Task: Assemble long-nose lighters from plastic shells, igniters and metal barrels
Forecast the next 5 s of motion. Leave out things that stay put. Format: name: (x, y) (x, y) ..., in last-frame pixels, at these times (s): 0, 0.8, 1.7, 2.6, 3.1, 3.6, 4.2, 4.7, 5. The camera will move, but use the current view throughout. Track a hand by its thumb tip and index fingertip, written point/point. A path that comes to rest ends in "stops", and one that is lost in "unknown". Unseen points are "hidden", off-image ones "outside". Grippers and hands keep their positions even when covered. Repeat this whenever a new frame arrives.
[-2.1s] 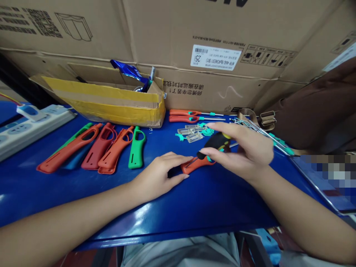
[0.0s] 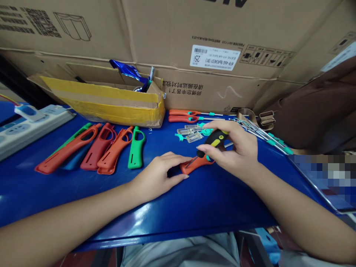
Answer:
black and yellow screwdriver: (210, 145) (202, 148) (201, 145) (199, 146) (204, 149) (199, 148) (199, 149) (197, 150) (196, 154)
orange long-nose lighter: (200, 162) (200, 162) (200, 161) (201, 161) (197, 164) (199, 164) (198, 163) (195, 166) (191, 166)
left hand: (188, 176)/(194, 161) (188, 176)/(194, 162) (187, 175)/(193, 162) (188, 176)/(194, 162) (188, 175)/(194, 163) (188, 175)/(193, 163) (189, 175)/(194, 165) (189, 174)/(193, 169) (188, 173)/(191, 169)
right hand: (201, 147)/(200, 122) (208, 151)/(195, 126) (205, 146)/(196, 125) (205, 149)/(192, 129) (199, 153)/(196, 137) (200, 152)/(191, 132) (200, 154)/(189, 138) (196, 157)/(187, 140) (196, 161)/(184, 146)

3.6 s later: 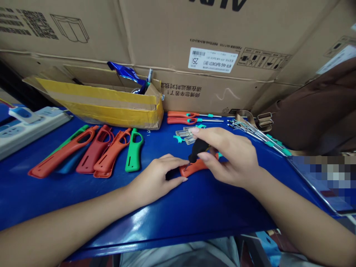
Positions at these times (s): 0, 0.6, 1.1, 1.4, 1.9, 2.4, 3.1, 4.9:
black and yellow screwdriver: (197, 151) (199, 152) (197, 153) (196, 157) hidden (212, 152) (246, 155) hidden
orange long-nose lighter: (197, 166) (197, 166) (194, 168) (189, 169) (202, 166) (199, 176) (183, 139) (188, 114)
left hand: (187, 178)/(192, 166) (187, 177)/(192, 167) (187, 177)/(191, 171) (187, 176)/(189, 172) (185, 181)/(191, 162) (182, 183)/(182, 171) (168, 141)/(172, 135) (182, 119)/(180, 112)
right hand: (198, 155)/(189, 135) (198, 157)/(186, 141) (195, 160)/(185, 143) (194, 164)/(181, 149) (223, 124)/(231, 115) (212, 156)/(208, 152) (247, 159)/(243, 156) unknown

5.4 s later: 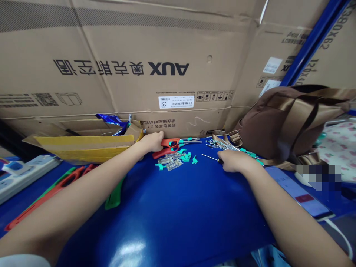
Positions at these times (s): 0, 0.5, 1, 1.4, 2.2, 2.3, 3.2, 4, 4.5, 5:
orange long-nose lighter: (171, 142) (172, 139) (176, 139) (171, 162) (175, 145) (175, 139) (175, 142) (173, 141) (172, 140) (168, 143)
orange long-nose lighter: (171, 144) (172, 145) (175, 146) (175, 151) (175, 151) (175, 151) hidden hidden hidden hidden
orange long-nose lighter: (169, 151) (169, 151) (174, 151) (177, 156) (174, 155) (174, 155) (177, 148) (172, 151) (172, 146) (169, 148)
left hand: (164, 147)/(163, 141) (164, 144)/(163, 138) (175, 145)/(163, 142) (171, 170)/(162, 164) (174, 152)/(166, 151) (172, 145)/(167, 144) (175, 152)/(174, 146) (170, 148)/(168, 143) (167, 147)/(167, 142) (153, 177)/(152, 175)

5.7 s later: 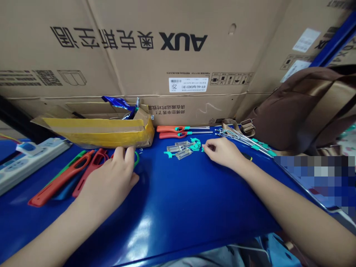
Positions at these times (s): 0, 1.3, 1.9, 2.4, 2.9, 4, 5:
green lighter shell half: (135, 158) (183, 175) (183, 175) (184, 189) (187, 186) (187, 183) (180, 184)
green lighter shell half: hidden (183, 170) (181, 163) (178, 171) (180, 169) stops
metal barrel with white wires: hidden hidden hidden hidden hidden (240, 135) (229, 130)
left hand: (131, 168)/(133, 156) (176, 185)/(176, 164) (175, 182)/(174, 162) (173, 177)/(172, 162) (173, 184)/(180, 180) (177, 190)/(182, 182) (170, 190)/(172, 182)
right hand: (203, 146)/(206, 153) (192, 182)/(192, 173) (193, 161)/(196, 164) (190, 178)/(195, 181) (193, 180)/(191, 171) (241, 139)/(240, 138) (221, 127)/(221, 127)

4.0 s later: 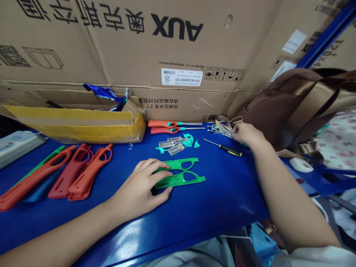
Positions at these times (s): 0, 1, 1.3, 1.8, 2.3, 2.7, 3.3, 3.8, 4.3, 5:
green lighter shell half: (179, 179) (172, 180) (170, 179) (172, 179) (166, 178) stops
metal barrel with white wires: (231, 132) (221, 126) (207, 143) (203, 162) (188, 169) (184, 181) (182, 183) (177, 183) (185, 184) (184, 186)
left hand: (169, 187)/(174, 178) (162, 187)/(163, 179) (163, 188)/(163, 178) (162, 181)/(164, 167) (164, 182)/(165, 161) (168, 186)/(172, 181) (169, 189)/(172, 187) (173, 189)/(173, 183) (169, 190)/(172, 189) (170, 194)/(175, 195)
right hand: (232, 136)/(231, 135) (214, 123)/(214, 123) (199, 142)/(199, 143) (189, 151)/(191, 156) (182, 167)/(182, 171) (178, 187)/(177, 186) (179, 187)/(176, 188) (180, 184)/(176, 185) (179, 188)/(178, 189) (176, 191)/(182, 191)

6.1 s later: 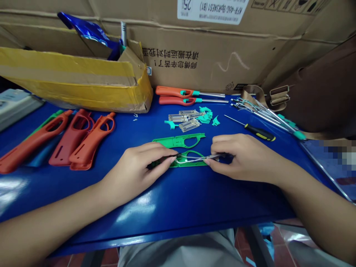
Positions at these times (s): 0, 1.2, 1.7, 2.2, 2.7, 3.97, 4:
green lighter shell half: (184, 159) (182, 152) (182, 152) (182, 153) (181, 154) stops
metal barrel with white wires: (217, 156) (210, 148) (208, 151) (209, 153) (216, 150) (209, 153) (209, 153)
right hand: (206, 159)/(220, 163) (203, 151)/(195, 144) (204, 153)/(192, 142) (208, 155)/(198, 148) (203, 152)/(203, 157) (197, 154)/(195, 158) (197, 154)/(196, 158)

